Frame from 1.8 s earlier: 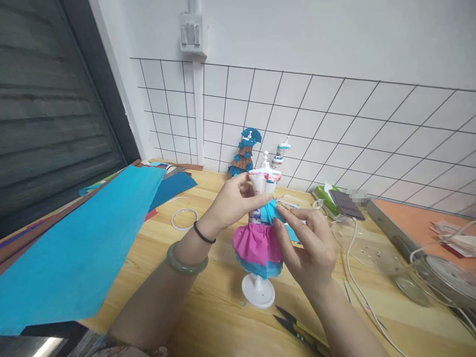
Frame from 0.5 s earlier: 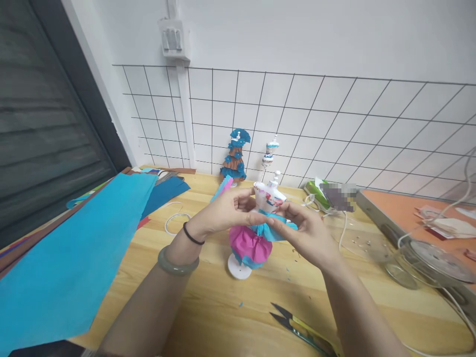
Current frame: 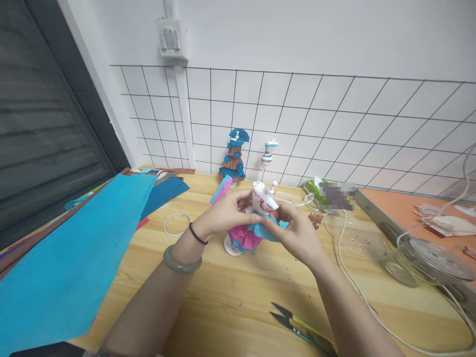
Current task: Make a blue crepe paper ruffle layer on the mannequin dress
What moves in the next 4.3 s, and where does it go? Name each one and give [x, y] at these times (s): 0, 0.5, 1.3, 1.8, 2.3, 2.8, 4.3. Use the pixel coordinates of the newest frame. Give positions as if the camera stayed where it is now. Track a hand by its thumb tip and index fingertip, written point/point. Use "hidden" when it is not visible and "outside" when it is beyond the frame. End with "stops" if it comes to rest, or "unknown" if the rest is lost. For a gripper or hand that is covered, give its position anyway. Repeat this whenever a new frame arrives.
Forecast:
mini mannequin with pink and blue skirt: [248, 232] [248, 236] [247, 237] [247, 239] [226, 236] [222, 235] [232, 248]
blue crepe paper strip: [268, 229] [268, 230] [268, 231] [269, 233] [254, 228] [252, 222] [268, 243]
left hand: [268, 223]/[269, 205] [265, 219]/[269, 197] [264, 218]/[268, 195] [266, 221]/[268, 196] [252, 210]/[255, 185] [244, 202]/[246, 176] [262, 225]/[268, 205]
right hand: [261, 218]/[262, 214] [266, 219]/[266, 225] [269, 220]/[268, 227] [266, 231]/[271, 231] [261, 246]/[261, 246] [265, 243]/[258, 236] [260, 235]/[268, 244]

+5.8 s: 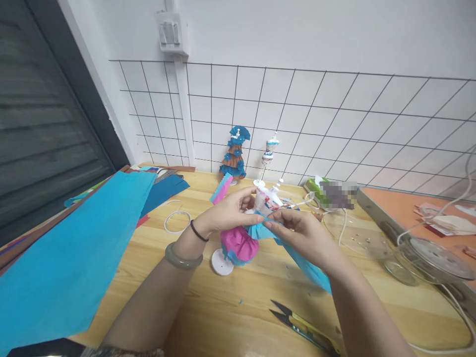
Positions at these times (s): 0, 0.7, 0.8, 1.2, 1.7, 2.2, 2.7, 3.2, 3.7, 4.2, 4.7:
mini mannequin with pink and blue skirt: [243, 236] [242, 235] [243, 235] [244, 235] [244, 236] [246, 236] [245, 238] [247, 240] [248, 239] [244, 240] [245, 248]
blue crepe paper strip: [275, 237] [274, 236] [275, 236] [275, 235] [273, 234] [273, 232] [271, 232] [265, 219] [258, 215] [252, 213] [264, 236]
left hand: [268, 223]/[271, 195] [265, 222]/[270, 200] [265, 222]/[271, 200] [265, 220]/[271, 199] [266, 223]/[272, 199] [267, 222]/[271, 203] [271, 218]/[271, 202] [264, 205]/[264, 191] [266, 202]/[264, 191] [259, 197]/[258, 188] [263, 213]/[266, 187]
right hand: [263, 222]/[270, 234] [268, 224]/[269, 233] [268, 224]/[267, 232] [268, 223]/[263, 226] [265, 221]/[268, 227] [264, 218]/[268, 224] [264, 216]/[272, 223] [271, 222]/[267, 211] [272, 220]/[264, 219] [261, 229]/[251, 228] [268, 216]/[267, 226]

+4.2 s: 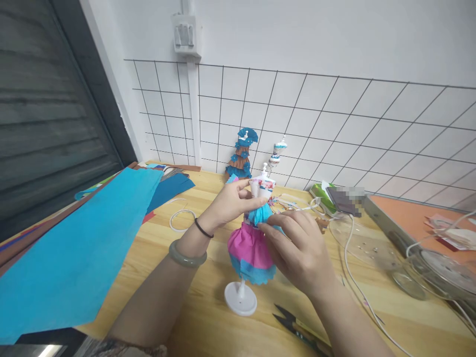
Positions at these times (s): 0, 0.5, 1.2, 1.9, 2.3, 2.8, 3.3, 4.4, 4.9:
mini mannequin with pink and blue skirt: [251, 242] [252, 250] [254, 252] stops
blue crepe paper strip: [260, 215] [272, 239] [281, 258] [282, 258] [282, 250] [282, 249] [282, 249] [281, 246] [280, 243]
left hand: [268, 200]/[267, 191] [272, 216]/[275, 190] [276, 229]/[281, 207] [276, 235]/[280, 213] [277, 236]/[281, 213] [277, 234]/[280, 211] [276, 236]/[280, 212] [276, 240]/[285, 210] [276, 240]/[283, 212]
right hand: [269, 232]/[260, 230] [277, 219]/[275, 229] [266, 233]/[283, 239] [267, 239]/[275, 242] [274, 234]/[280, 241] [278, 233]/[278, 242] [278, 232]/[279, 241] [278, 239]/[273, 243] [275, 234]/[278, 241]

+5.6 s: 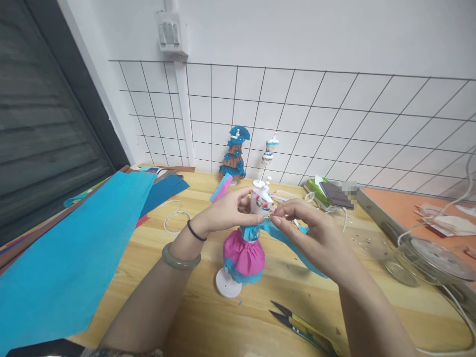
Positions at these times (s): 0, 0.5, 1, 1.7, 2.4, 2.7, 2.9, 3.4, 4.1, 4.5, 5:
blue crepe paper strip: [272, 230] [256, 226] [257, 219] [253, 219] [253, 220] [260, 235] [263, 239] [265, 240] [265, 238] [264, 236] [264, 234]
left hand: [269, 222]/[270, 202] [264, 214]/[262, 202] [262, 209]/[260, 198] [260, 208]/[262, 196] [255, 209]/[249, 173] [255, 220]/[258, 180] [257, 223]/[262, 185] [260, 231]/[268, 189] [258, 226]/[264, 189] [257, 228]/[265, 189] [259, 224]/[268, 189]
right hand: [274, 220]/[274, 224] [267, 230]/[257, 234] [271, 229]/[261, 234] [264, 231]/[252, 233] [267, 233]/[260, 231] [263, 218]/[261, 229] [261, 225]/[268, 235] [259, 224]/[271, 236] [266, 229]/[267, 236] [262, 226]/[263, 231] [260, 223]/[265, 232]

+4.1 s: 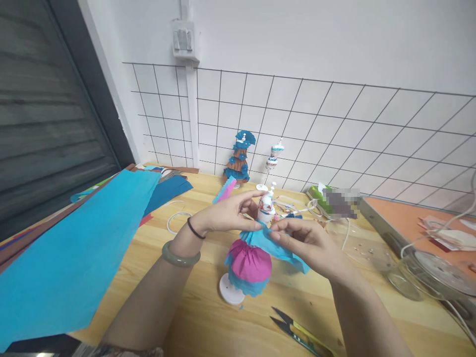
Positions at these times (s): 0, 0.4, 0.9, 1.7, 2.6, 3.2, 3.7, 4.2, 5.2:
mini mannequin with pink and blue skirt: [251, 255] [251, 255] [251, 255] [252, 256] [255, 256] [255, 251] [253, 247] [254, 244] [258, 252]
blue crepe paper strip: [269, 243] [268, 241] [268, 238] [269, 239] [273, 238] [265, 227] [259, 221] [256, 218] [266, 238]
left hand: [263, 230]/[269, 194] [261, 232]/[270, 194] [263, 228]/[273, 194] [265, 231]/[275, 195] [273, 230]/[278, 197] [270, 218]/[266, 194] [266, 208]/[261, 191] [264, 204]/[257, 180] [270, 226]/[276, 190]
right hand: [271, 234]/[271, 241] [267, 231]/[267, 235] [266, 228]/[269, 237] [266, 229]/[273, 241] [271, 228]/[281, 241] [278, 227]/[278, 218] [272, 234]/[264, 236] [268, 238]/[255, 239] [269, 228]/[275, 236]

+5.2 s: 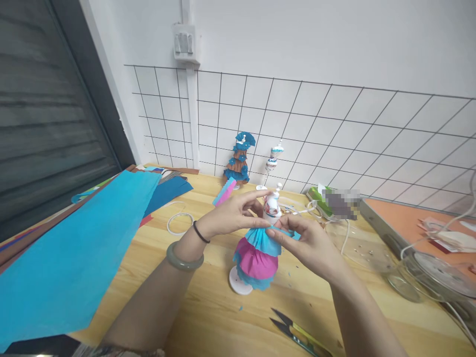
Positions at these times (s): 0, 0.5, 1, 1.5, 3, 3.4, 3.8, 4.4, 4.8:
blue crepe paper strip: [266, 239] [267, 241] [267, 240] [274, 244] [279, 245] [279, 241] stops
right hand: [269, 229]/[275, 237] [269, 228]/[277, 238] [270, 231]/[276, 240] [274, 232]/[268, 236] [277, 234]/[272, 242] [273, 231]/[272, 239] stops

